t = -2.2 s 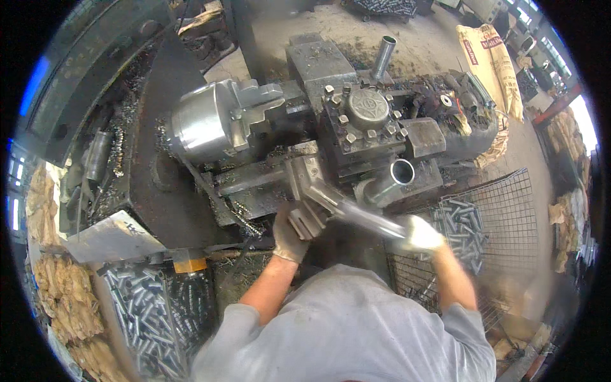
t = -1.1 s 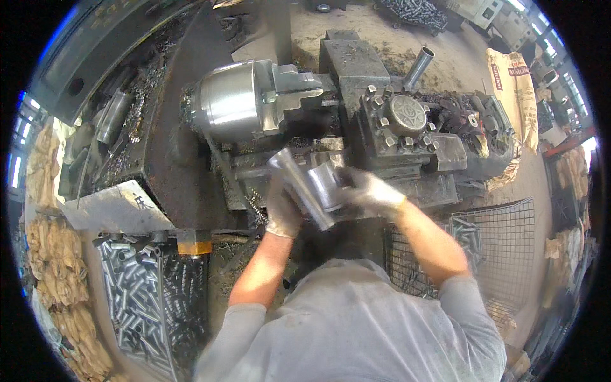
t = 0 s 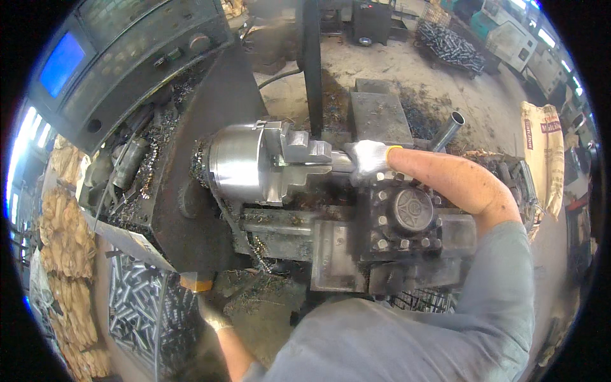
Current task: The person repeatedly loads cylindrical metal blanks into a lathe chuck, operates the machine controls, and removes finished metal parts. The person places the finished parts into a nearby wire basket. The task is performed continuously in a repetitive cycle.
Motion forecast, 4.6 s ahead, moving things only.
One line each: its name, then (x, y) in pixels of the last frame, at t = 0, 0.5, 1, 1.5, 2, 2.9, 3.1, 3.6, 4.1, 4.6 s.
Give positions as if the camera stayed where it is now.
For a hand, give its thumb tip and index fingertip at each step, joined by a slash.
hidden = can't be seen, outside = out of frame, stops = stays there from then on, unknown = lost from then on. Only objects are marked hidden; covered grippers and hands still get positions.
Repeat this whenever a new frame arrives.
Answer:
flared steel tube: (338, 161) (330, 150) (335, 162) (335, 162) hidden hidden hidden hidden hidden hidden
left hand: (199, 293)/(207, 290) (194, 288)/(202, 287) (177, 195)/(166, 176) (240, 175)/(224, 149) outside outside outside (168, 351)/(157, 344) (168, 345)/(162, 339) (156, 362)/(158, 352)
right hand: (356, 186)/(349, 159) (345, 172)/(333, 142) (374, 292)/(371, 276) (347, 310)/(343, 298) (269, 365)/(265, 360) outside (197, 369)/(195, 364) (135, 310)/(134, 303) (145, 305)/(144, 299) (145, 348)/(146, 341)

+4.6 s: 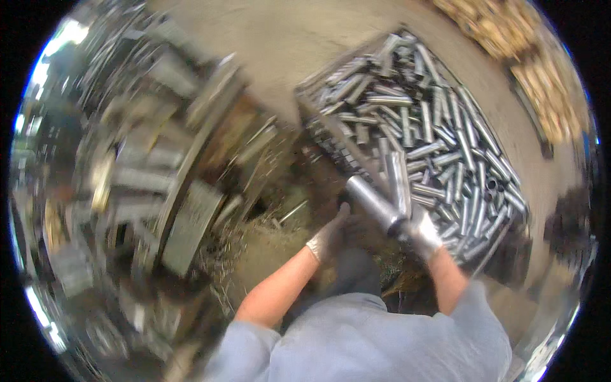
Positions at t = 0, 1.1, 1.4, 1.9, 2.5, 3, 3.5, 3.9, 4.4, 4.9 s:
flared steel tube: (372, 203) (132, 341) (128, 348) stops
flared steel tube: (400, 186) (139, 352) (139, 353) (139, 353) (139, 353) (139, 353) (139, 353) (139, 353) (139, 353) (148, 362)
flared steel tube: hidden (96, 309) (96, 309) (96, 309) (96, 309) (97, 303) (85, 340) (149, 359) (165, 360) (138, 347)
steel split sleeve half: hidden hidden hidden hidden hidden hidden (88, 324) (163, 351) (166, 356) hidden
steel split sleeve half: hidden hidden hidden hidden hidden hidden (80, 316) (160, 346) (155, 340) hidden
left hand: (349, 204)/(369, 217) (150, 331)/(136, 323) (128, 349)/(112, 352) (108, 328)/(89, 325) (98, 323)/(83, 306) (96, 323)/(82, 323) (96, 330)/(86, 330) (147, 344)/(151, 336) (151, 351)/(153, 341) (162, 358)/(145, 349)
right hand: (394, 225)/(396, 204) (155, 350)/(140, 339) (98, 331)/(94, 324) (115, 253)/(114, 249) (100, 260)/(101, 252) (109, 298)/(108, 282) (92, 329)/(79, 318) (166, 362)/(173, 348) (189, 361)/(178, 348) (155, 340)/(145, 325)

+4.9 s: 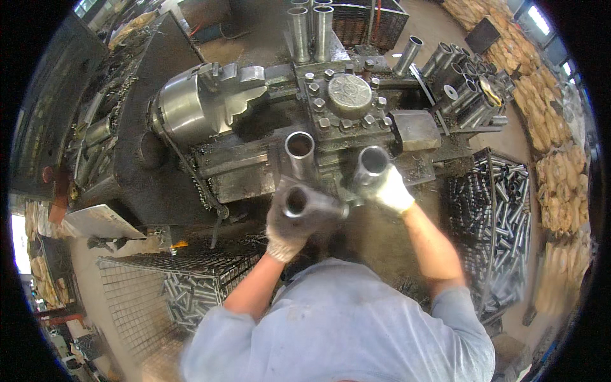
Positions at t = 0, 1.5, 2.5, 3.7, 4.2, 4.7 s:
flared steel tube: (313, 203) (284, 74) (276, 81) (276, 81) hidden hidden
flared steel tube: (369, 169) (368, 175) (368, 175) (362, 184) outside outside
left hand: (324, 217)/(299, 187) (238, 214)/(238, 210) (160, 258)/(149, 264) (303, 298)/(290, 293) outside/(334, 380) (429, 362)/(432, 355)
right hand: (355, 187)/(361, 163) (315, 77)/(304, 62) (360, 57)/(357, 48) (349, 188)/(355, 183) outside outside

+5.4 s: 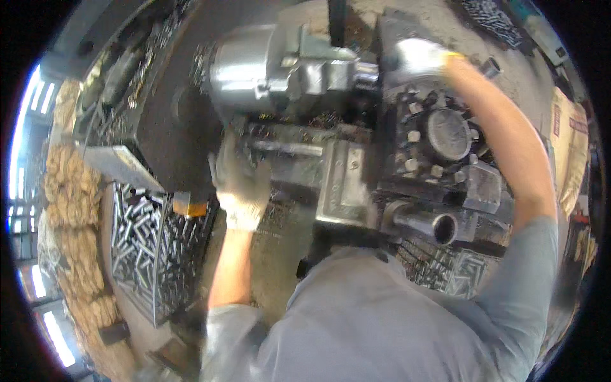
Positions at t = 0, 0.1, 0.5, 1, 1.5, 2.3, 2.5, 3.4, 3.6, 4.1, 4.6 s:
flared steel tube: (361, 76) (361, 76) (361, 76) (356, 73) (371, 72) (327, 205) (363, 221) hidden hidden hidden hidden
flared steel tube: (423, 223) (423, 223) (423, 223) (423, 223) (423, 223) (423, 223) (423, 223) (290, 205) (285, 197) (372, 49) (364, 73)
steel split sleeve half: hidden hidden hidden hidden (386, 85) (334, 213) (326, 208) (285, 208) (280, 199) (393, 67) hidden
steel split sleeve half: hidden hidden hidden hidden (385, 75) (347, 206) (347, 202) (347, 190) (343, 184) (395, 46) hidden
left hand: (261, 166)/(232, 140) (275, 119)/(251, 78) (272, 73)/(280, 20) (267, 54)/(254, 21) (275, 51)/(260, 23) (337, 184)/(345, 183) (320, 183)/(333, 183) (284, 172)/(305, 182) (268, 165)/(298, 167) (292, 165)/(299, 157) (196, 219)/(205, 216)
right hand: (394, 81)/(397, 73) (389, 81)/(396, 76) (423, 15)/(431, 23) (368, 94)/(371, 80) (395, 102)/(396, 86) (336, 230)/(344, 212) (368, 259)/(379, 244) (341, 202)/(355, 180) (342, 190)/(353, 179) (408, 81)/(397, 36) (380, 99)/(374, 77)

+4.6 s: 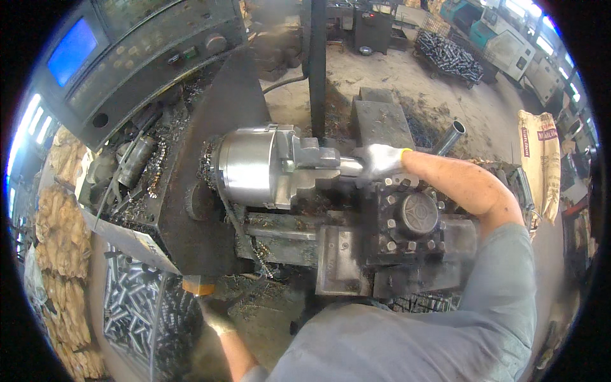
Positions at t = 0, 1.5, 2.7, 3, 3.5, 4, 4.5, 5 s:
left hand: (201, 296)/(210, 294) (229, 127)/(198, 98) outside outside outside outside outside outside
right hand: (362, 186)/(356, 164) (373, 292)/(374, 279) outside outside unknown

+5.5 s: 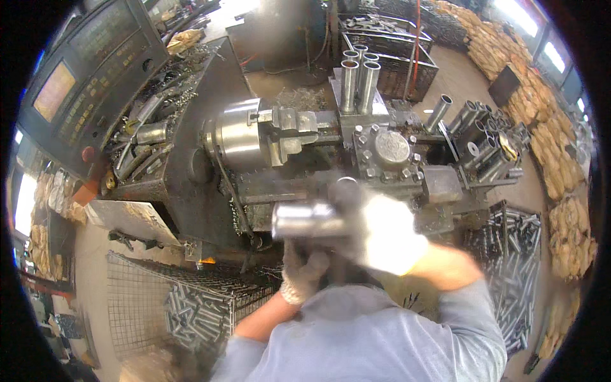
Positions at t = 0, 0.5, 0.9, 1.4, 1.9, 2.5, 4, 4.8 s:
flared steel tube: (344, 184) (344, 184) (344, 184) (329, 190) (293, 235) (329, 180) (325, 128) (325, 128)
flared steel tube: (310, 222) (339, 245) (406, 217) (405, 224) stops
steel split sleeve half: (332, 230) (313, 254) (313, 233) (331, 235) (285, 240) (359, 212) hidden hidden
steel split sleeve half: (332, 212) (334, 225) (334, 225) (334, 225) (329, 224) (360, 169) hidden hidden
left hand: (323, 244)/(302, 213) (292, 230)/(315, 229) (316, 236)/(311, 219) (329, 192)/(312, 171) (259, 214)/(292, 213) (311, 176)/(326, 174) (194, 273)/(187, 275) (199, 202)/(188, 190)
right hand: (343, 238)/(344, 188) (341, 272)/(338, 254) (393, 238)/(397, 227) (394, 242)/(399, 224) (330, 239)/(334, 227) (354, 225)/(342, 164) (406, 117)/(405, 107) (444, 231)/(445, 218)

